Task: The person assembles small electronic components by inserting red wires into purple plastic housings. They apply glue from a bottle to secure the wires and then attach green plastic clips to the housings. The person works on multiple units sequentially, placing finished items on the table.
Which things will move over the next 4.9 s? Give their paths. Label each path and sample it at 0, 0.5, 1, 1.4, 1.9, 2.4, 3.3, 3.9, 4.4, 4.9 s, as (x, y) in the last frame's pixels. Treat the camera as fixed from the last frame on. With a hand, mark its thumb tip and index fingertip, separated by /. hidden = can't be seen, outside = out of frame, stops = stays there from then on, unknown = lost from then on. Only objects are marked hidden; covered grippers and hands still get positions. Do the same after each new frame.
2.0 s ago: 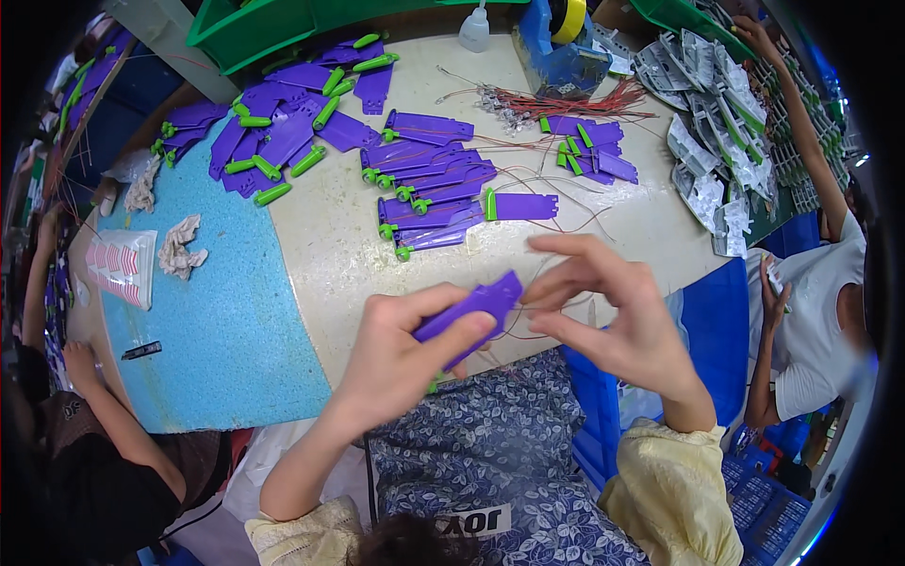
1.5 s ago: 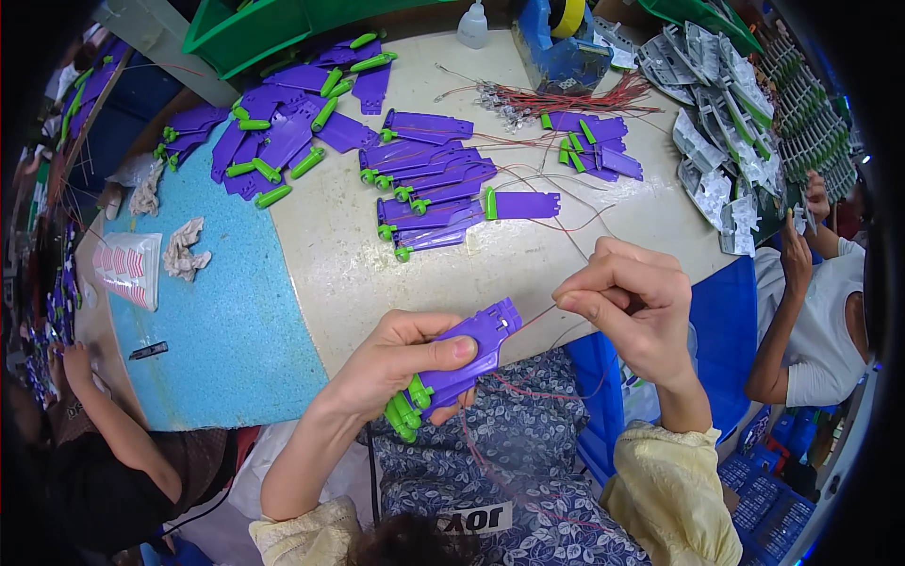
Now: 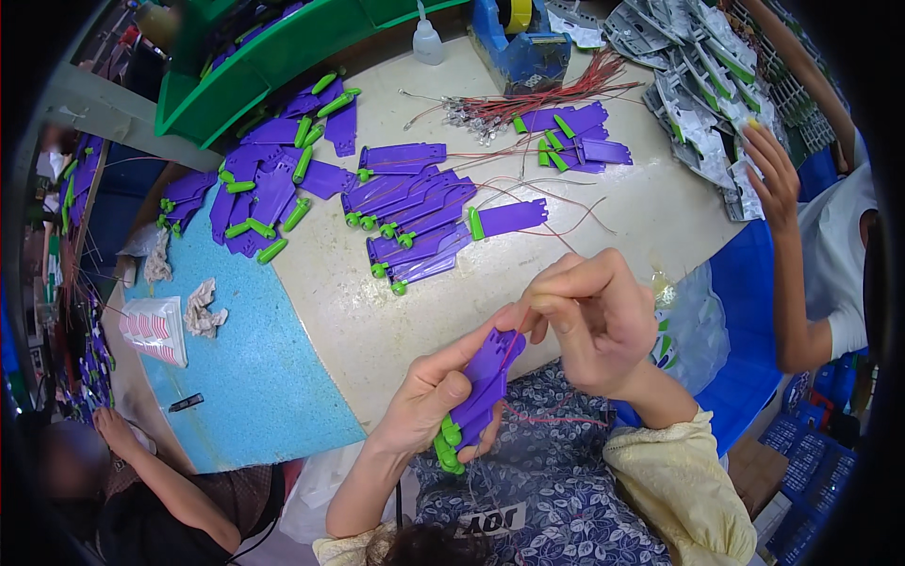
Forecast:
stack of purple housings with green tips and red wires: (478, 393) (463, 380) (410, 367) (400, 383) (418, 340) (425, 335) (427, 345) (426, 366) (423, 378) (400, 364)
purple cover with green tip: (508, 218) (508, 218) (480, 262) (429, 294) (449, 331) (458, 328) (462, 333) (443, 346) (434, 355) (408, 340)
purple housing with red wire: (423, 269) (423, 269) (423, 269) (427, 280) (428, 334) hidden hidden hidden hidden hidden
left hand: (455, 374)/(504, 314) (475, 360)/(485, 362) (423, 372)/(418, 349) (439, 374)/(433, 353) (442, 347)/(420, 307) (452, 354)/(431, 309) (455, 359)/(439, 324) (445, 338)/(460, 342) (431, 337)/(452, 350) (403, 328)/(423, 345)
right hand: (524, 297)/(539, 292) (520, 321)/(518, 291) (499, 254)/(487, 240) (443, 287)/(424, 275) (449, 343)/(464, 302) (490, 337)/(492, 294) (487, 350)/(480, 303) (530, 266)/(535, 259) (510, 298)/(507, 292) (490, 256)/(495, 254)

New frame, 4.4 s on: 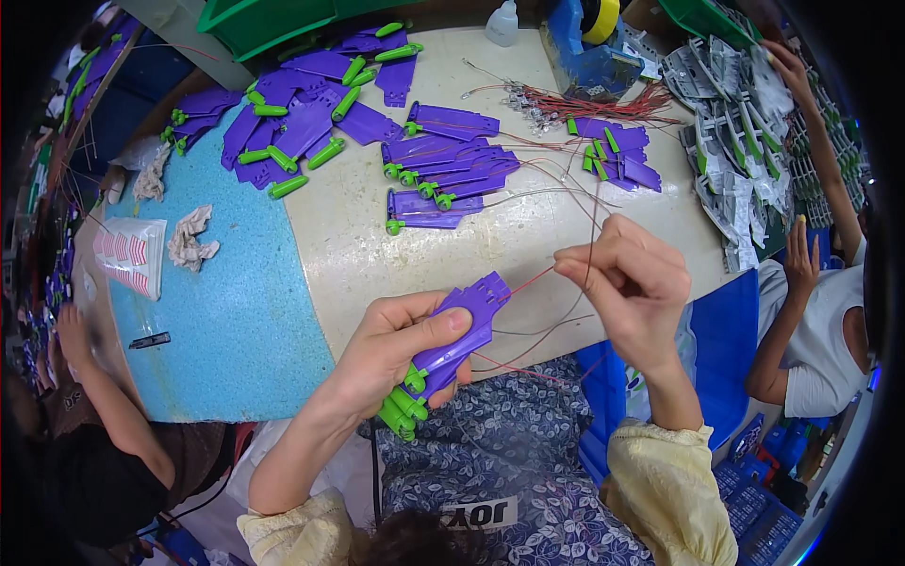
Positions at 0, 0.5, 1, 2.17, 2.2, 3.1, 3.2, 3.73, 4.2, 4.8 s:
stack of purple housings with green tips and red wires: (441, 351) (422, 332) (376, 241) (417, 370) (416, 370) (388, 360) (376, 357) (394, 307) (447, 316) (446, 332)
purple cover with green tip: (458, 328) (435, 309) hidden hidden hidden hidden hidden hidden hidden hidden
purple housing with red wire: (426, 216) (426, 216) (426, 216) (426, 216) (426, 216) (426, 216) (483, 259) (486, 277) (478, 309) hidden
purple cover with green tip: hidden hidden hidden hidden hidden (503, 269) (488, 266) (494, 279) (487, 313) (472, 324)
left hand: (462, 309)/(475, 328) (437, 294)/(447, 316) (399, 235)/(379, 235) (433, 333)/(450, 327) (432, 328)/(441, 324) (439, 377)/(433, 364) (434, 370)/(430, 358) (426, 307)/(418, 283) (493, 329)/(478, 286) (461, 341)/(472, 296)
right hand: (552, 286)/(552, 278) (540, 240)/(547, 240) (484, 253)/(495, 217) (458, 378)/(472, 341) (457, 375)/(470, 334) (535, 251)/(532, 242) (502, 253)/(500, 246) (477, 289)/(496, 256) (498, 322)/(510, 296) (507, 311)/(515, 279)

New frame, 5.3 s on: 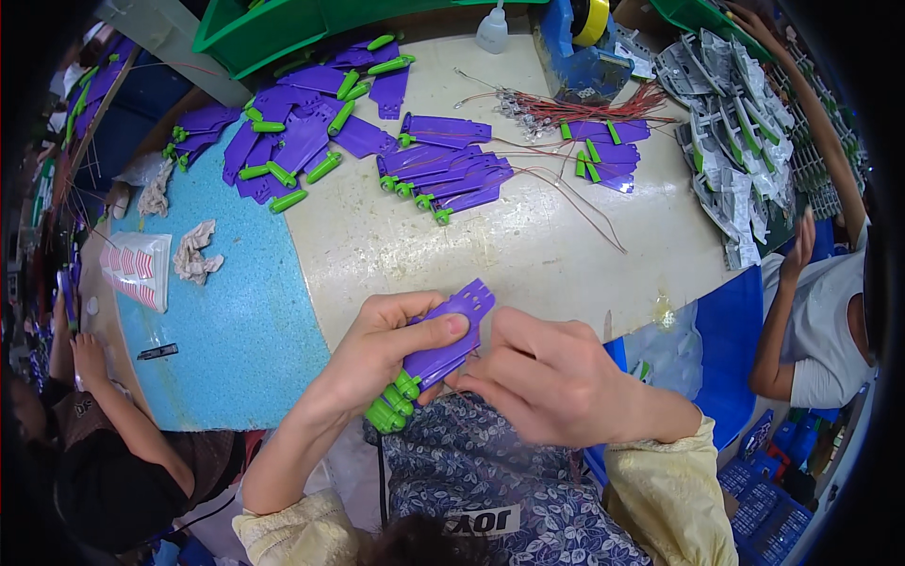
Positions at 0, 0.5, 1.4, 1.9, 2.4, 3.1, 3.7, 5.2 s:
stack of purple housings with green tips and red wires: (431, 354) (405, 279) (317, 324) (316, 308) (363, 300) (387, 325) (378, 328) (364, 299)
purple cover with green tip: hidden (603, 171) (438, 240) (426, 230) (427, 289) (430, 312) (393, 312) hidden
purple cover with green tip: hidden (610, 155) (438, 201) (478, 174) (478, 174) (478, 174) (478, 174) (436, 289)
purple housing with red wire: (470, 200) (470, 200) (470, 200) (470, 200) (470, 200) (470, 200) (470, 200) (432, 287)
left hand: (457, 314)/(460, 332) (450, 287)/(438, 270) (385, 320)/(377, 300) (389, 304)/(381, 285) (412, 308)/(401, 268) (435, 324)/(435, 296) (400, 297)/(412, 307) (408, 301)/(399, 261)
right hand: (493, 347)/(497, 340) (613, 182)/(618, 154) (441, 224)/(449, 222) (425, 236)/(436, 220) (414, 312)/(433, 298) (463, 315)/(463, 291) (513, 251)/(516, 242) (417, 305)/(445, 269)

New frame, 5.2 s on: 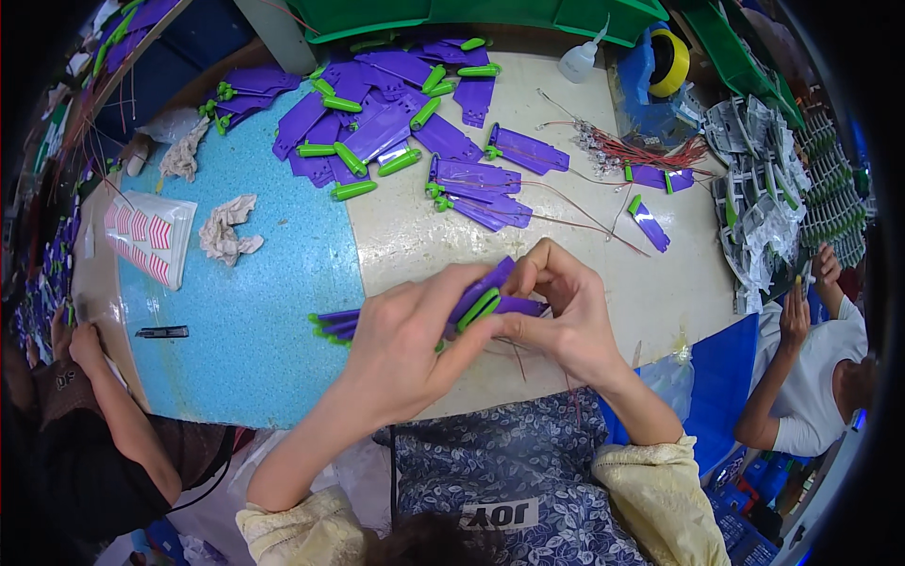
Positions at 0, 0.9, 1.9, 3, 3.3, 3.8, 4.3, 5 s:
stack of purple housings with green tips and red wires: (438, 308) (439, 333) (417, 372) (443, 353) (445, 356) (449, 351) (471, 335) (415, 319)
purple cover with green tip: (503, 306) (456, 316) hidden hidden hidden hidden hidden hidden
purple cover with green tip: (649, 224) (649, 224) (563, 303) (526, 342) (528, 348) (525, 338) (494, 322) (434, 295)
left hand: (484, 316)/(480, 275) (474, 309)/(469, 323) (489, 396)/(498, 372) (536, 358)/(524, 317) (535, 361)/(526, 323) (514, 349)/(509, 315) (512, 317)/(502, 319) (433, 283)/(435, 295)
right hand: (489, 320)/(521, 289) (546, 308)/(552, 303) (587, 290)/(579, 274) (532, 347)/(555, 329) (530, 353)/(548, 324) (551, 339)/(556, 315) (598, 274)/(607, 277) (539, 244)/(552, 244)

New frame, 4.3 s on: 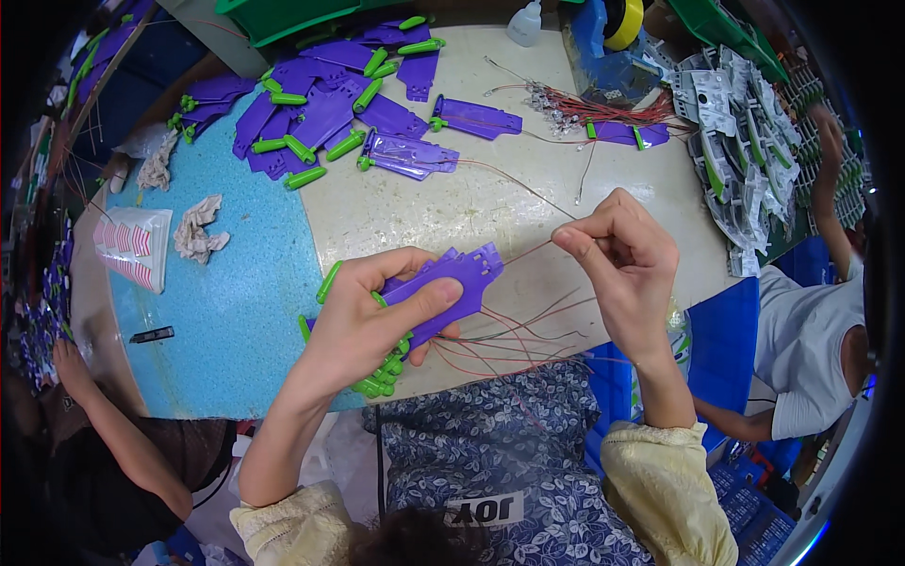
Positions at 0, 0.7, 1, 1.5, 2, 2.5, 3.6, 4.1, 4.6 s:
stack of purple housings with green tips and red wires: (421, 308) (380, 294) (374, 286) (366, 299) (360, 338) (273, 272) (373, 328) (372, 307) (372, 307)
purple cover with green tip: (445, 294) (370, 271) (366, 273) hidden hidden hidden hidden hidden hidden
purple cover with green tip: (652, 134) (652, 134) (652, 134) (652, 134) (652, 134) (652, 134) (505, 242) (518, 231) (510, 251)
purple housing with red wire: (410, 156) (410, 156) (410, 156) (410, 156) (410, 156) (490, 179) (495, 240) (515, 231) (508, 253)
left hand: (460, 286)/(457, 291) (374, 257)/(384, 271) (382, 265)/(382, 275) (388, 272)/(398, 266) (381, 290)/(423, 300) (322, 275)/(298, 270) (452, 334)/(459, 311) (485, 247)/(477, 200) (509, 265)/(511, 245)
right hand: (558, 235)/(569, 238) (482, 207)/(496, 205) (439, 209)/(452, 178) (443, 273)/(452, 252) (451, 279)/(489, 270) (501, 217)/(511, 170) (502, 235)/(496, 219) (503, 243)/(528, 206) (552, 235)/(554, 219)

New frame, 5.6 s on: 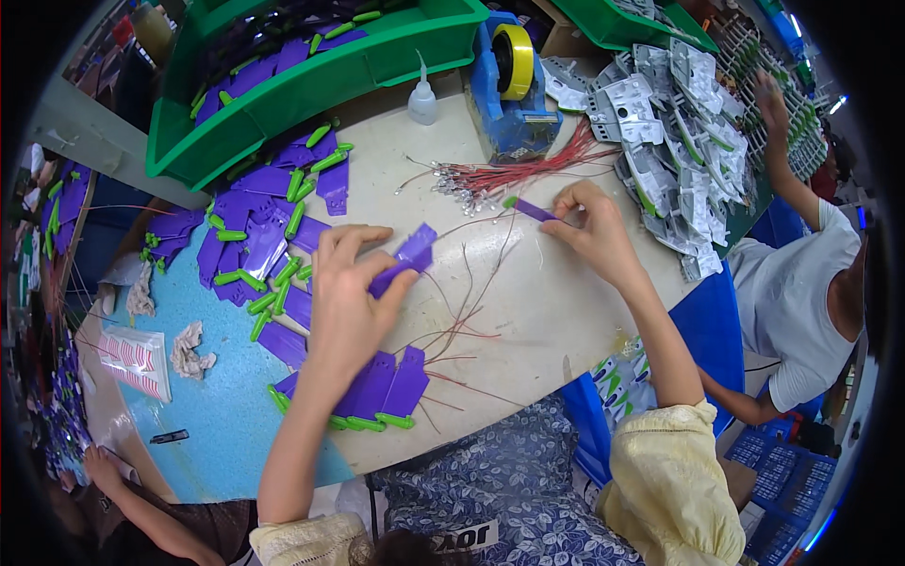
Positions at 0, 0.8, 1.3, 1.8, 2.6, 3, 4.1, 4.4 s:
purple cover with green tip: (533, 211) (490, 255) (466, 268) (417, 289) (378, 299) stops
purple housing with red wire: (403, 262) (407, 284) stops
assembled purple housing with green tip: hidden (390, 357) (393, 364) (408, 365) (407, 342) (413, 370) (426, 399) (426, 397)
left hand: (403, 278)/(388, 266) (396, 389)/(399, 402) (397, 399)/(399, 416) (419, 386)/(409, 375) (382, 362)/(370, 296) (375, 359)/(371, 305) (381, 381)/(385, 321) (384, 379)/(387, 325)
right hand: (552, 220)/(558, 204) (514, 248)/(512, 227) (492, 261)/(489, 243) (435, 272)/(430, 265) (446, 350)/(436, 316) (442, 390)/(443, 358) (443, 423)/(459, 401) (442, 419)/(457, 399)

